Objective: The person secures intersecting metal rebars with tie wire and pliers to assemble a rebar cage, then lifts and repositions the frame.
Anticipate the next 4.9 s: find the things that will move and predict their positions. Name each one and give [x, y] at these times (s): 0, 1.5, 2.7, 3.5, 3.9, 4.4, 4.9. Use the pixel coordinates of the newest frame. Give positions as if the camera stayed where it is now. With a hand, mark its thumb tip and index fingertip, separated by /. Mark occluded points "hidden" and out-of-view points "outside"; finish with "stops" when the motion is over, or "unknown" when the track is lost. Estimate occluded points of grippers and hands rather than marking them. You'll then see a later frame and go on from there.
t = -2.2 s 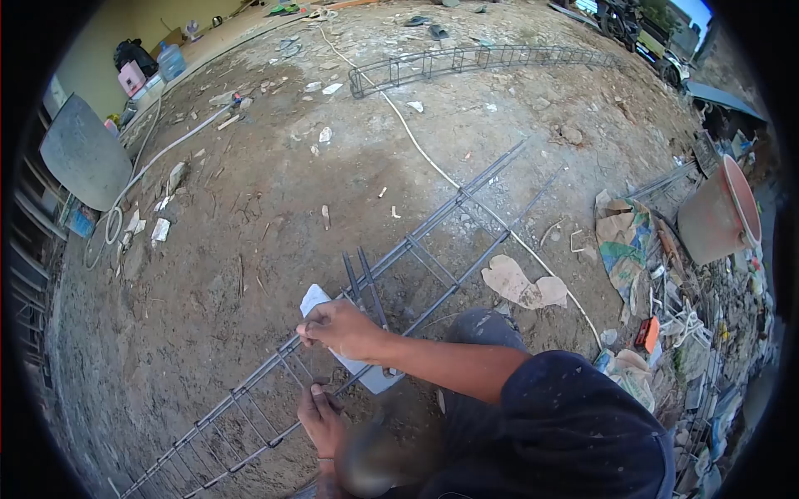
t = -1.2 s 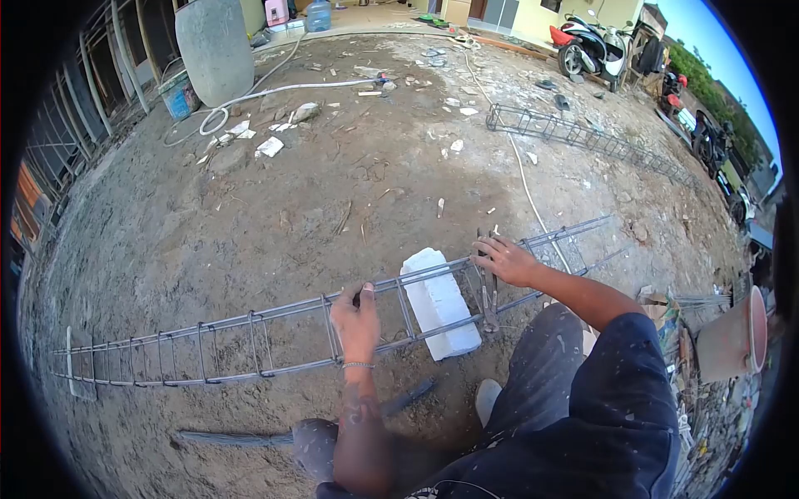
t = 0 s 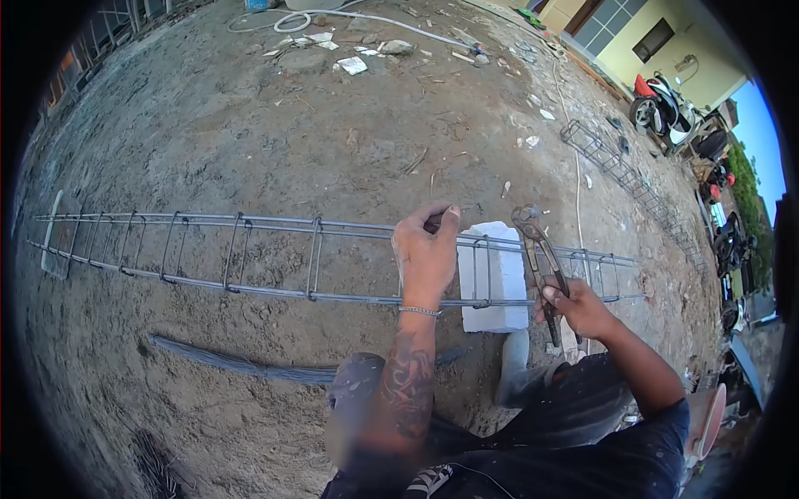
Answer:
metal tie-wire pincers: [543, 264] [511, 292] [510, 284] [568, 260] stops
short piece of thin tie wire: [464, 207] [476, 271] [455, 245] [502, 284] [507, 281] [512, 289] [502, 285]
left hand: [452, 211]/[447, 211] [479, 262]/[473, 258] [446, 246]/[438, 245] [495, 281]/[492, 277] [501, 280]/[498, 278] [497, 278]/[507, 295] [500, 285]/[492, 282]
right hand: [545, 291]/[537, 295] [522, 333]/[544, 327] [515, 302]/[506, 308] [513, 299]/[511, 290] [520, 290]/[513, 284] [526, 289]/[510, 294] [511, 285]/[504, 292]

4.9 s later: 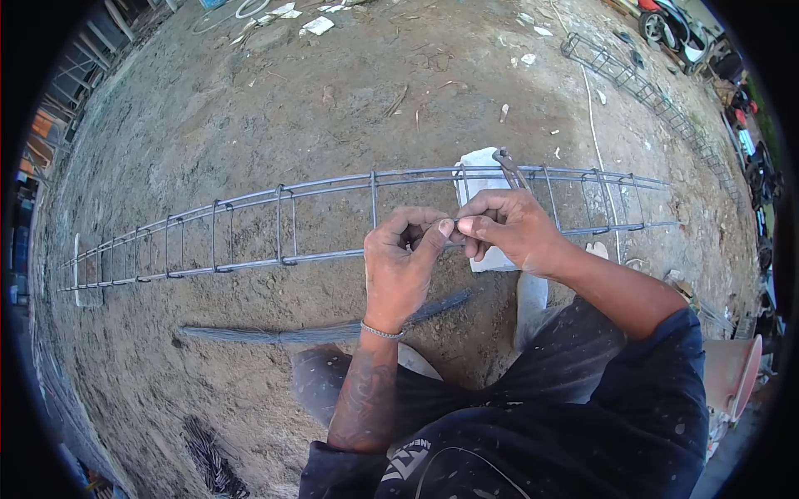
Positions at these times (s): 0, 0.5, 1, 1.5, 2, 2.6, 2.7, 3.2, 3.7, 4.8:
metal tie-wire pincers: [518, 181] [518, 181] [518, 181] [518, 181] [518, 181] [518, 181] [518, 181] [518, 181] [518, 181] [528, 198]
left hand: [449, 225]/[442, 221] [445, 230]/[441, 225] [430, 233]/[451, 240] [443, 224]/[445, 233] [455, 233]/[449, 237] [458, 230]/[448, 235] [452, 232]/[447, 239] [459, 240]/[455, 239] [442, 219]/[447, 231] [394, 200]/[389, 195]
right hand: [464, 223]/[461, 232] [462, 223]/[467, 213] [463, 233]/[455, 242] [468, 225]/[475, 218] [464, 231]/[472, 223] [467, 232]/[473, 223] [463, 232]/[470, 221] [467, 236]/[475, 228] [466, 225]/[469, 234] [535, 198]/[531, 195]

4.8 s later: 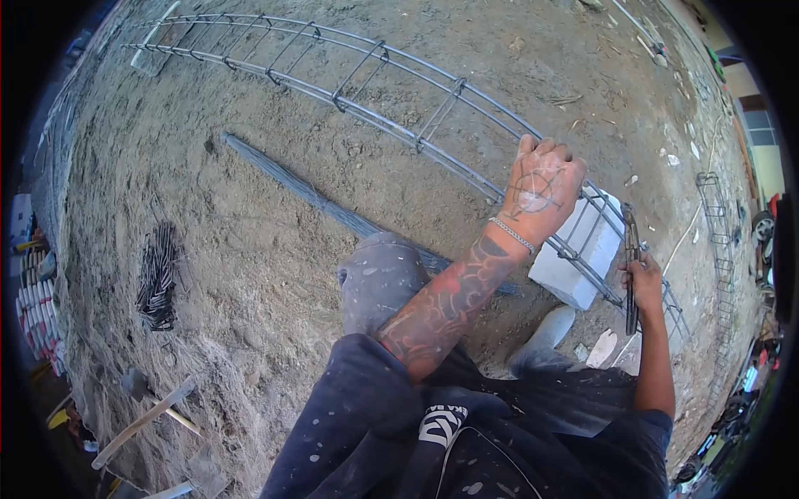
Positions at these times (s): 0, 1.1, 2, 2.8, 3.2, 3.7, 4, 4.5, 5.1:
metal tie-wire pincers: [632, 262] [605, 285] [601, 288] [609, 289] [593, 267] [584, 258] [587, 243] [586, 248] [585, 276]
short piece of thin tie wire: hidden [603, 223] [592, 225] [609, 227] hidden hidden hidden [569, 180] [582, 228]
left hand: [577, 181]/[575, 174] [597, 210]/[589, 208] [589, 214]/[578, 212] [615, 215]/[613, 192] [624, 231]/[607, 266] [605, 199]/[598, 239] [626, 206]/[598, 244] [581, 189]/[603, 171] [577, 224]/[590, 219]
right hand: [631, 265]/[629, 261] [619, 324]/[617, 315] [613, 317]/[612, 313] [601, 334]/[599, 328] [573, 305]/[575, 310] [573, 308]/[565, 334] [549, 312]/[537, 303] [577, 289]/[592, 307] [600, 313]/[598, 335]

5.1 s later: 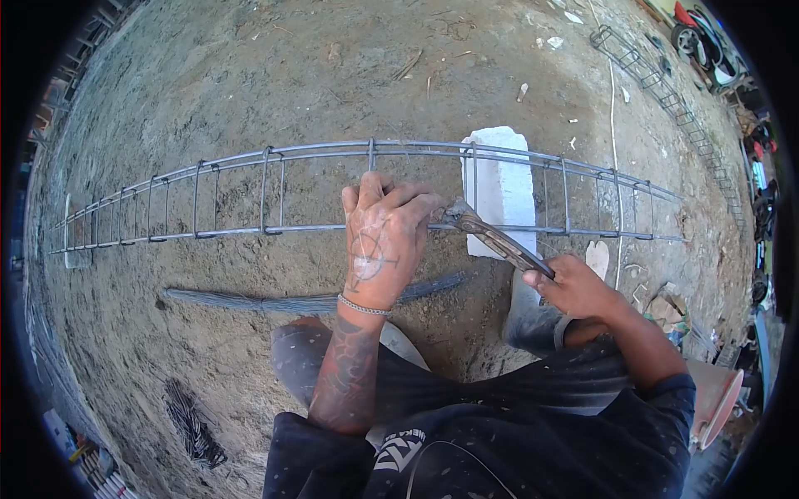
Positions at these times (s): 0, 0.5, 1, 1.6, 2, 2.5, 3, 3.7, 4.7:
metal tie-wire pincers: [497, 240] [496, 244] [549, 178] [542, 191] stops
short piece of thin tie wire: [444, 208] [443, 193] [430, 150] [455, 228] [444, 230] [438, 242] [423, 225] [416, 224] [424, 240]
left hand: [425, 215]/[436, 201] [430, 200]/[434, 189] [411, 169]/[405, 155] [436, 237]/[437, 224] [429, 237]/[432, 232] [435, 254]/[447, 255] [414, 226]/[411, 234] [404, 228]/[397, 231] [415, 239]/[421, 248]
right hand: [525, 275]/[548, 289] [515, 277]/[506, 276] [554, 209]/[566, 184] [476, 238]/[472, 215] [461, 233]/[457, 230] [458, 233]/[450, 245] [432, 221]/[444, 221] [421, 216]/[434, 216] [434, 240]/[433, 245]

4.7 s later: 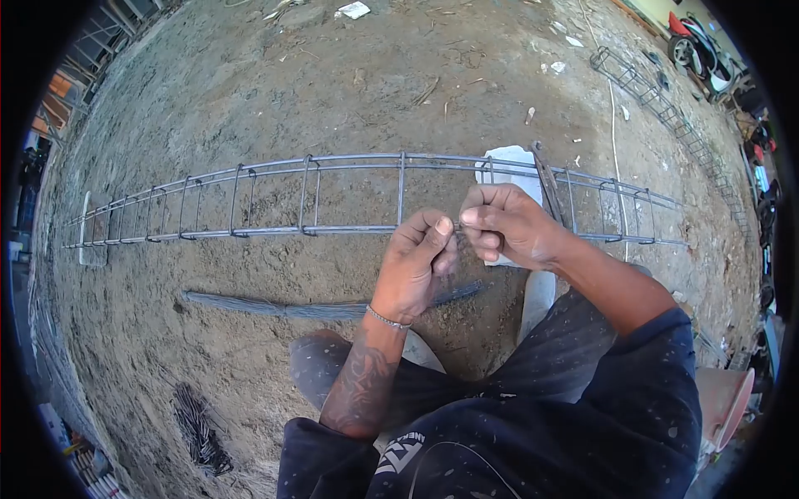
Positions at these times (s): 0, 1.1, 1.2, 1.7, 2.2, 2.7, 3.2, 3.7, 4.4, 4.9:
short piece of thin tie wire: [457, 225] [460, 222] [451, 225] [453, 213] [444, 217] [446, 214] [454, 216] [444, 218] [456, 224] [456, 207]
left hand: [450, 224]/[454, 232] [454, 225]/[462, 231] [450, 222]/[449, 232] [442, 212]/[454, 219] [429, 212]/[429, 219] [437, 209]/[437, 217] [447, 216]/[440, 222] [441, 214]/[435, 220] [435, 220]/[449, 228] [438, 207]/[452, 215]
right hand: [466, 222]/[464, 229] [464, 223]/[466, 229] [460, 227]/[467, 216] [466, 203]/[466, 214] [450, 219]/[464, 222] [455, 209]/[467, 208] [463, 214]/[472, 204] [454, 222]/[465, 215] [480, 209]/[469, 224] [469, 203]/[459, 201]

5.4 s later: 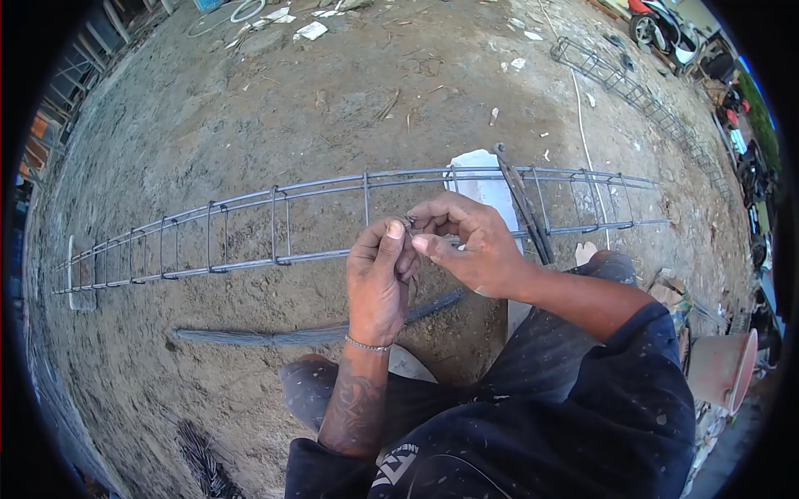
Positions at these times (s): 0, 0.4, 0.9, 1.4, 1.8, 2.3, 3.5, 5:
metal tie-wire pincers: [524, 203] [521, 200] [476, 228] [478, 260] [493, 254] [478, 274] [514, 192] [507, 174]
short piece of thin tie wire: [411, 225] [422, 213] [366, 215] [415, 225] [427, 229] [426, 236] [424, 214] [449, 237]
left hand: [388, 226]/[402, 227] [405, 215]/[420, 219] [345, 220]/[357, 222] [394, 215]/[404, 231] [408, 218]/[415, 234] [411, 222]/[414, 243] [406, 201]/[417, 211] [438, 231]/[434, 242]
right hand: [419, 246]/[415, 217] [519, 218]/[528, 189] [504, 250]/[498, 240] [517, 290]/[515, 279] [527, 280]/[526, 270] [481, 322]/[496, 298] [517, 214]/[531, 194] [466, 236]/[466, 226]

